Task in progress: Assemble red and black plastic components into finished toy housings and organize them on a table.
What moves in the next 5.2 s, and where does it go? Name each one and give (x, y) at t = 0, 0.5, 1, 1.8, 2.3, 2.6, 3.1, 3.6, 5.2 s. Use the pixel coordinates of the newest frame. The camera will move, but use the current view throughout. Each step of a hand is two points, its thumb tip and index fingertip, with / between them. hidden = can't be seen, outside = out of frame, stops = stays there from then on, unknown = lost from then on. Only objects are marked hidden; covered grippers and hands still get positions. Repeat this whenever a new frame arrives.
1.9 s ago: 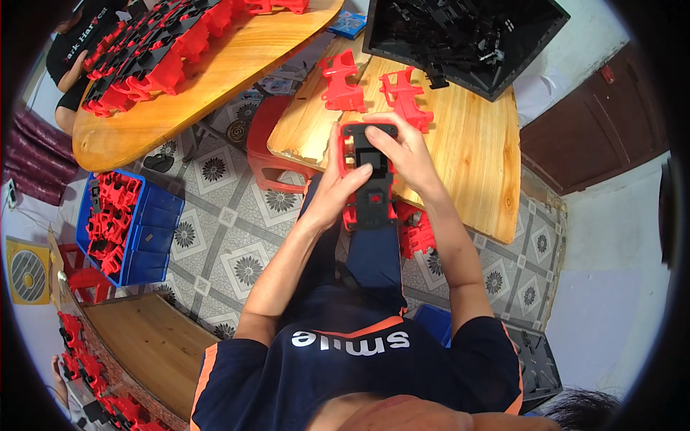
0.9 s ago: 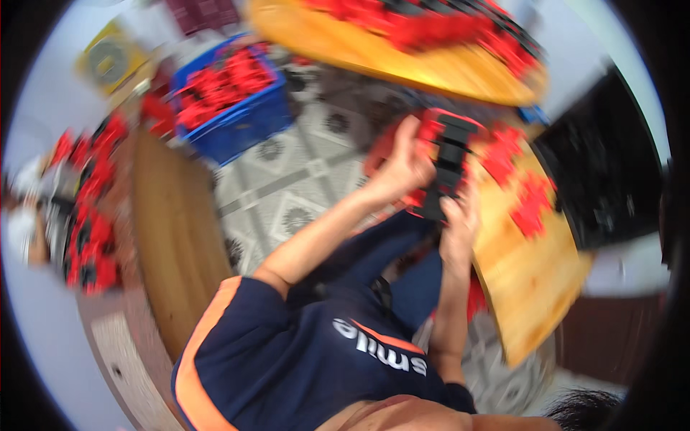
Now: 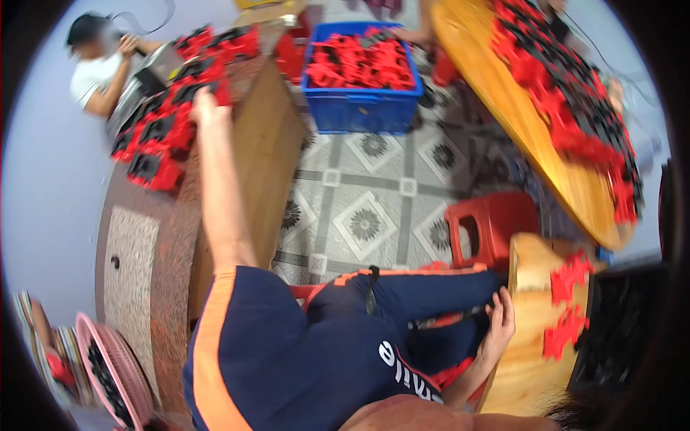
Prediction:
red toy housing with black base plate: (203, 92) hidden hidden hidden hidden hidden hidden (157, 134) (157, 134)
red plastic toy housing: (565, 332) (574, 286) (545, 278) (520, 268) (521, 265) (517, 272) (506, 267) (478, 210) (104, 213)
black plastic base plate: (586, 292) (586, 292) (586, 292) (586, 292) (528, 306) (526, 278) (503, 276) (490, 213) (102, 209)
red plastic toy housing: (570, 277) (570, 277) (570, 277) (570, 277) (570, 277) (570, 277) (570, 277) (570, 277) (564, 243)
left hand: (207, 84)/(206, 86) (359, 85)/(345, 70) (526, 268)/(522, 246) (491, 234)/(497, 238) (497, 248)/(503, 235) (500, 263)/(509, 245) (496, 272)/(502, 220) (486, 239)/(467, 165) (99, 204)/(99, 209)
right hand: (500, 304)/(503, 291) (554, 298)/(563, 307) (564, 288)/(568, 287) (558, 319)/(565, 315) (522, 316)/(523, 322) (504, 288)/(510, 304) (518, 261)/(517, 257) (471, 258)/(497, 233) (562, 259)/(570, 260)

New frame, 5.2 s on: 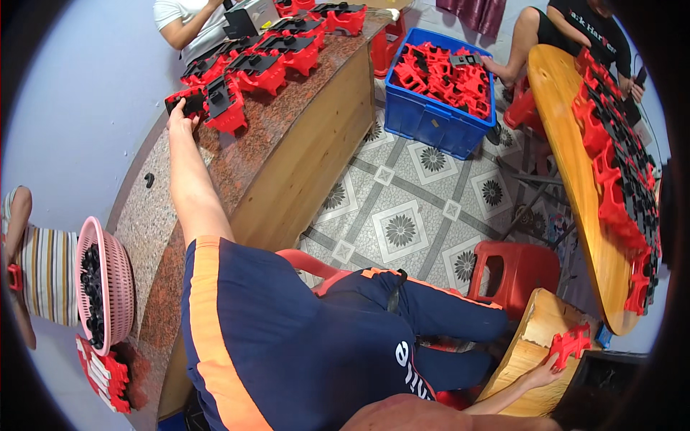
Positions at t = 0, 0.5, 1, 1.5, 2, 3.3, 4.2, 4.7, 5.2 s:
red plastic toy housing: (187, 106) (213, 65) hidden hidden hidden hidden hidden hidden hidden
black plastic base plate: (188, 101) (213, 56) hidden hidden hidden hidden hidden hidden hidden
red plastic toy housing: (569, 345) (557, 367) (568, 336) (545, 321) (560, 324) (538, 310) (526, 312) (523, 327) (538, 319)
black plastic base plate: hidden hidden hidden hidden hidden (532, 351) (530, 327) (511, 337) (525, 333)
left hand: (187, 95)/(184, 100) (263, 52)/(247, 64) (475, 73)/(489, 63) (530, 320)/(532, 317) (551, 322)/(552, 307) (538, 297)/(537, 275) (527, 311)/(534, 288) (523, 330)/(539, 302) (547, 316)/(558, 288)
right hand: (560, 357)/(566, 363) (541, 400)/(547, 405) (541, 346)/(544, 349) (600, 374)/(604, 380) (568, 373)/(577, 378) (525, 352)/(532, 361) (504, 346)/(514, 339) (544, 346)/(554, 348) (540, 347)/(561, 334)

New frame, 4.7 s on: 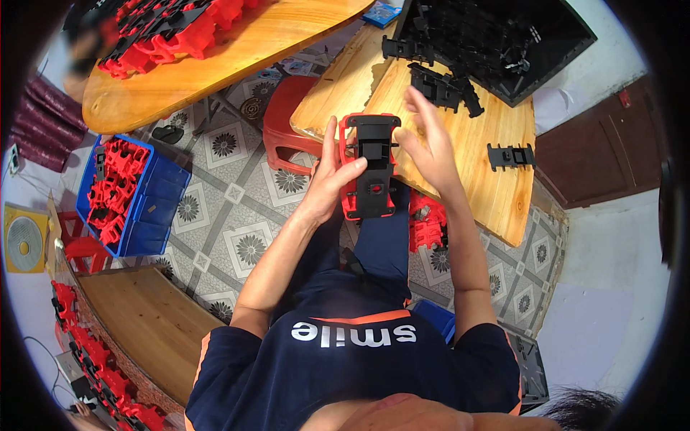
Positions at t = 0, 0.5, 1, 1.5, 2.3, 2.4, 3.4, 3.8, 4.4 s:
red plastic toy housing: (358, 167) (353, 142) (111, 244) (139, 388) hidden hidden hidden hidden hidden
black plastic base plate: (373, 165) (368, 158) (135, 224) (135, 383) hidden hidden hidden hidden hidden
left hand: (363, 156)/(334, 121) (346, 135)/(314, 108) (173, 278)/(99, 286) (117, 386)/(120, 380) (391, 189)/(407, 158) (414, 193)/(430, 164) (395, 224)/(406, 224) (400, 173)/(393, 163) (397, 165)/(381, 164)
right hand: (390, 128)/(396, 108) (389, 141)/(378, 97) (302, 200)/(250, 143) (386, 185)/(375, 169) (516, 153)/(525, 155) (512, 149)/(518, 149) (431, 182)/(438, 190) (434, 171)/(438, 174) (416, 181)/(426, 179)

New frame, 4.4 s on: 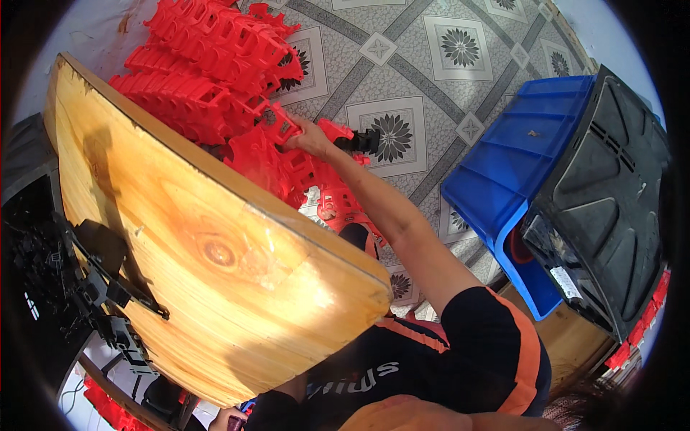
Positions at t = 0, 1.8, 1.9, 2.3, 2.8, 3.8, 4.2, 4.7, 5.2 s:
stack of red plastic toy housings: (270, 151) (135, 231) (182, 250) (100, 254) (133, 316) (125, 334) stops
red plastic toy housing: (340, 172) (340, 172) (340, 172) (340, 172) (340, 172) (433, 90) (441, 85) hidden (54, 238)
red plastic toy housing: hidden (484, 132) (484, 132) (484, 132) (484, 132) (484, 132) (466, 100) (575, 38) (38, 252)
left hand: (259, 188)/(260, 188) outside/(105, 318) (117, 400)/(108, 329) (85, 325)/(96, 312) (138, 333)/(109, 321) (375, 321)/(370, 353) (376, 312)/(376, 325) (393, 314)/(389, 328) (218, 317)/(183, 341)
right hand: (284, 144)/(283, 117) (465, 11)/(437, 19) (178, 26)/(176, 46) (47, 138)/(64, 136) (164, 291)/(156, 247) (436, 98)/(445, 101) (469, 75)/(465, 80) (602, 36)/(607, 45) (16, 254)/(27, 216)

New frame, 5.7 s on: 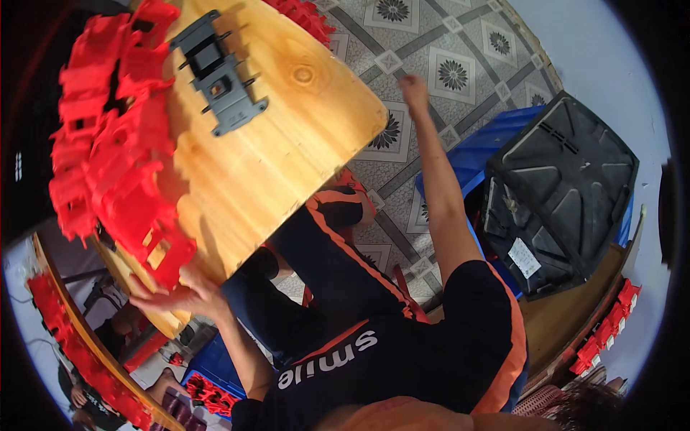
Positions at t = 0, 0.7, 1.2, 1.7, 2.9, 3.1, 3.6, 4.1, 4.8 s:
black plastic base plate: (218, 73) (218, 73) (218, 73) (218, 73) (220, 90) (233, 125) (206, 331) (229, 384) (242, 381)
black plastic base plate: hidden (436, 120) (274, 312) (190, 276) (154, 323) stops
red plastic toy housing: (151, 237) (151, 237) (151, 237) (151, 237) (222, 286) (230, 298) (237, 311) (232, 310) (253, 322)
left hand: (179, 262)/(131, 300) (192, 285)/(149, 319) (253, 369)/(228, 280) (181, 294)/(172, 281) (200, 324)/(209, 274) (201, 331)/(216, 283) (218, 373)/(207, 310) (216, 343)/(206, 299) (226, 352)/(207, 302)
right hand: (400, 81)/(405, 76) (436, 133)/(429, 122) (311, 310)/(271, 283) (226, 232)/(228, 214) (249, 84)/(237, 66) (280, 112)/(261, 91) (231, 284)/(211, 271) (267, 328)/(240, 339) (282, 340)/(256, 358)

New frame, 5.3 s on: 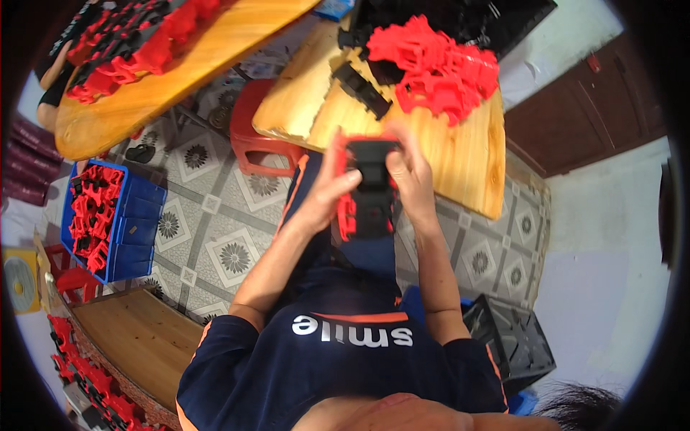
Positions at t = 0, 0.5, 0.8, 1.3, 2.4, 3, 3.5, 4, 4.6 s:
black plastic base plate: (372, 187) (326, 170) (243, 151) (209, 166) (237, 151) hidden outside hidden hidden
red plastic toy housing: (356, 189) (312, 163) (243, 156) (211, 171) (232, 153) hidden outside hidden hidden
left hand: (364, 169)/(339, 127) (308, 142)/(294, 116) (217, 133)/(212, 114) (189, 147)/(180, 135) (267, 179)/(197, 133) unknown
right hand: (378, 155)/(381, 134) (342, 130)/(332, 102) (266, 111)/(264, 84) (253, 183)/(227, 167) (230, 110)/(228, 91) (243, 138)/(222, 108) (300, 144)/(287, 135) (295, 190)/(287, 177) (360, 109)/(372, 93)

